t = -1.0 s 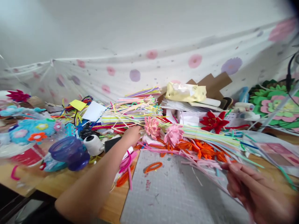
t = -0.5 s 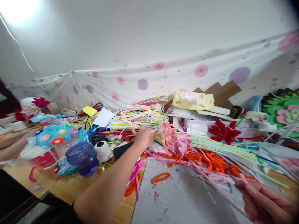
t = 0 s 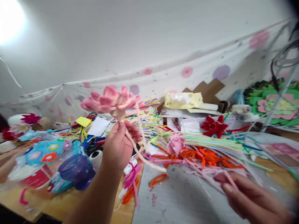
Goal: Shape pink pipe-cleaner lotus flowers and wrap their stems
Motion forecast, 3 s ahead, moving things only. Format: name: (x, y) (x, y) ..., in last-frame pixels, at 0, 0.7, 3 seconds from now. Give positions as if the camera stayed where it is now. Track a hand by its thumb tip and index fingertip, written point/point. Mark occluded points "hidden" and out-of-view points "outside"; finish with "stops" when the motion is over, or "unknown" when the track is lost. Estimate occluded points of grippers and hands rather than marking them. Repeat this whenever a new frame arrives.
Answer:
pale pink lotus flower with cream stem: (112, 103) (147, 117) (169, 109)
pink pipe cleaner: (232, 181) (182, 189) (185, 190)
long cream pipe cleaner: (142, 132) (169, 160) (122, 134)
left hand: (124, 121)/(130, 125) (153, 135)/(157, 133) (163, 155)/(164, 159)
right hand: (218, 180)/(216, 176) (177, 189)/(183, 201) (183, 193)/(178, 182)

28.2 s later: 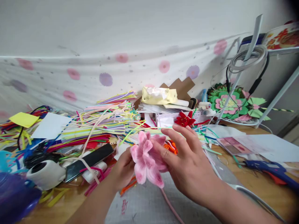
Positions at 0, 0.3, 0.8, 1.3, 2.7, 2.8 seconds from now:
bright pink pipe-cleaner lotus flower: (149, 158) (152, 160) (147, 156) (148, 154) (120, 135) (118, 133)
left hand: (145, 157)/(149, 153) (149, 161)/(149, 156) (140, 161)/(146, 160) (144, 156)/(147, 148) unknown
right hand: (168, 155)/(153, 143) (170, 153)/(158, 141) (180, 151)/(163, 142) (180, 155)/(162, 151) (200, 149)/(191, 139) (199, 154)/(191, 143)

